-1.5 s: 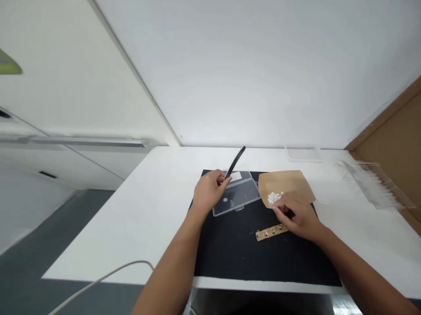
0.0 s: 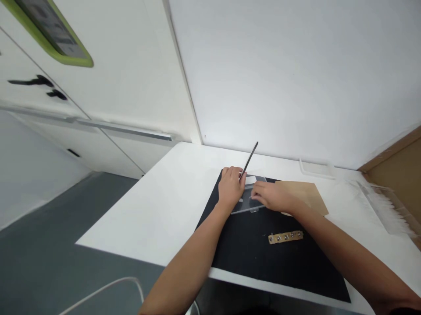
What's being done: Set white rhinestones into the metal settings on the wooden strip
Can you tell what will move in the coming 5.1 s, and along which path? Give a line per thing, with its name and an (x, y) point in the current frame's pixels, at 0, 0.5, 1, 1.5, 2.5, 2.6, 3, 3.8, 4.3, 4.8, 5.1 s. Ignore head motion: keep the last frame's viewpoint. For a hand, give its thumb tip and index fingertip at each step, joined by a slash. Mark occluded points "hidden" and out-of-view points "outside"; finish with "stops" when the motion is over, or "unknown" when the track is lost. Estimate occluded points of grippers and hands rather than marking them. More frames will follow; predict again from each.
black curved nail file: (248, 163) (294, 174) (295, 187) (306, 203) (303, 196) (304, 199) (304, 188) (297, 194) stops
left hand: (244, 173)/(243, 174) (283, 185)/(283, 182) (284, 200)/(291, 194) (293, 209)/(290, 206) (291, 205)/(290, 203) (292, 205)/(289, 203) (286, 200)/(294, 191) (289, 200)/(290, 200) (290, 202)/(296, 198) (292, 204)/(297, 201) (292, 205)/(297, 203)
right hand: (254, 197)/(254, 199) (305, 195)/(303, 188) (304, 201)/(306, 198) (302, 207)/(302, 205) (297, 203)/(294, 207) (297, 202)/(296, 209) (304, 198)/(304, 205) (309, 196)/(309, 199) stops

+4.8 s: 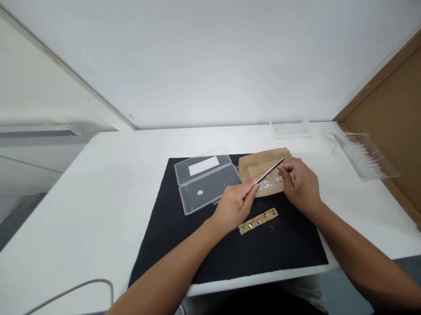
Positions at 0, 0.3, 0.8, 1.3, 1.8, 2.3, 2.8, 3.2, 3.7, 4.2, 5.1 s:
black curved nail file: (266, 174) (265, 174) (266, 175) (265, 174) (265, 172) (270, 166) (268, 167) (263, 164) (261, 172) (265, 173) (264, 176)
single clear nail tip: (278, 167) (277, 167) (278, 166) (271, 172) (270, 173) (264, 181) (265, 186) (263, 186) (260, 182) (276, 171) (272, 170)
left hand: (257, 187)/(265, 179) (258, 188)/(265, 182) (258, 188)/(266, 182) (258, 187)/(265, 182) (256, 185)/(264, 177) (256, 188)/(263, 183) (260, 192)/(262, 187) (262, 188)/(261, 188) (263, 188)/(260, 189) (260, 185)/(264, 173) (261, 187)/(268, 174)
right hand: (279, 167)/(281, 170) (277, 168)/(279, 172) (278, 169)/(279, 173) (274, 170)/(275, 177) (270, 173)/(273, 179) (266, 179)/(271, 186) (265, 186)/(269, 184) (266, 190)/(264, 186) (273, 187)/(262, 186) (279, 176)/(276, 176) (275, 171)/(277, 177)

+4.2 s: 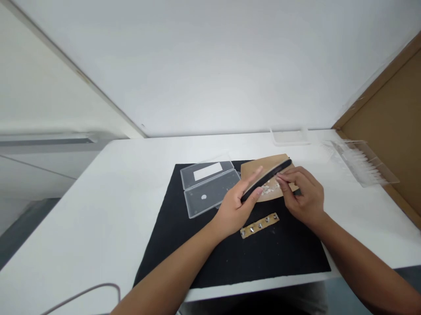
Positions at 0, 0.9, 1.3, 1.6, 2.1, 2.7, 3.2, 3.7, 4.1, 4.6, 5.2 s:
black curved nail file: (266, 178) (265, 181) (264, 181) (263, 180) (264, 179) (264, 176) (267, 173) (231, 161) (231, 171) (231, 175) (231, 175)
single clear nail tip: (276, 176) (273, 175) (270, 177) (269, 178) (268, 178) (270, 169) (265, 177) (276, 172) (273, 176) (267, 185) (266, 193)
right hand: (280, 180)/(277, 181) (275, 177)/(278, 182) (274, 175)/(278, 182) (272, 175)/(277, 182) (271, 175)/(276, 183) (272, 172)/(276, 180) (269, 176)/(273, 183) (279, 174)/(285, 179) (276, 177)/(283, 184) (272, 186)/(276, 192) (269, 196)/(274, 204)

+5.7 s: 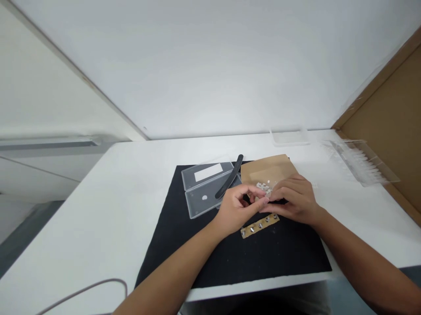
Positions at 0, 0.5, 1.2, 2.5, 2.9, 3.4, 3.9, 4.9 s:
single clear nail tip: (268, 198) (268, 195) (262, 222) (260, 225) stops
left hand: (268, 200)/(264, 196) (267, 198)/(262, 199) (245, 187)/(248, 188) (248, 194)/(252, 193) (248, 195)/(252, 192) (246, 191)/(251, 192) (240, 188)/(245, 186) (218, 171)/(221, 165)
right hand: (264, 203)/(274, 201) (263, 204)/(266, 193) (263, 235)/(265, 221) (261, 238)/(261, 224) (260, 225)/(262, 230) (259, 226)/(263, 231) (266, 205)/(263, 191) (318, 155)/(317, 151)

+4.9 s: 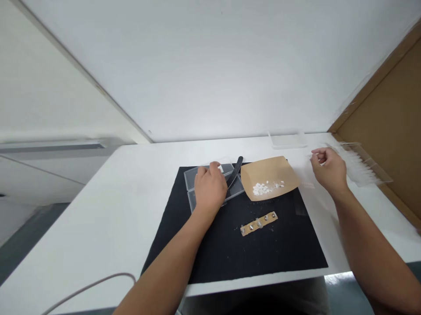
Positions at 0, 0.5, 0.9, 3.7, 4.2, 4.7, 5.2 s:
black curved nail file: (233, 177) (233, 177) (233, 176) (224, 164) (224, 164) (222, 163) (236, 168)
clear hinged plastic case: (212, 186) (212, 186) (212, 186) (201, 186) stops
strip of clear nail tips: hidden hidden hidden (349, 158) (351, 160) (352, 154) (305, 151)
left hand: (219, 172)/(221, 166) (231, 180)/(230, 178) (233, 182)/(232, 179) (234, 173)/(230, 174) (234, 174)/(231, 174) (233, 174)/(230, 172) (236, 177)/(232, 161)
right hand: (314, 156)/(314, 152) (335, 152)/(335, 148) (354, 162)/(356, 159) (357, 167)/(362, 162) (359, 163)/(363, 157) (361, 158)/(366, 153) (312, 152)/(318, 146)

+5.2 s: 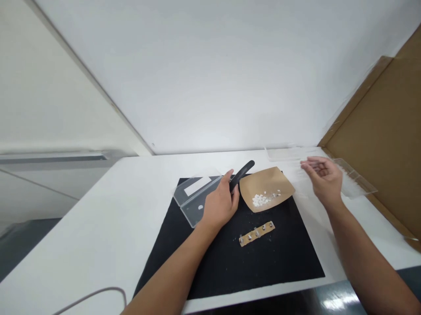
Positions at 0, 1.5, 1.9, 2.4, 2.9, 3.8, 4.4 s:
black curved nail file: (237, 178) (242, 186) (242, 189) (241, 189) (244, 190) (241, 191) (235, 185)
strip of clear nail tips: (297, 163) (262, 198) (264, 200) (265, 200) (270, 209) (280, 224) (271, 213)
left hand: (235, 188)/(232, 172) (257, 197)/(255, 196) (260, 201)/(257, 200) (261, 200)/(257, 199) (263, 205)/(258, 203) (267, 215)/(262, 211) (261, 204)/(255, 205)
right hand: (303, 164)/(308, 158) (263, 199)/(261, 197) (265, 199)/(264, 199) (267, 199)/(265, 197) (267, 200)/(265, 202) (272, 212)/(270, 214) (270, 200)/(268, 198)

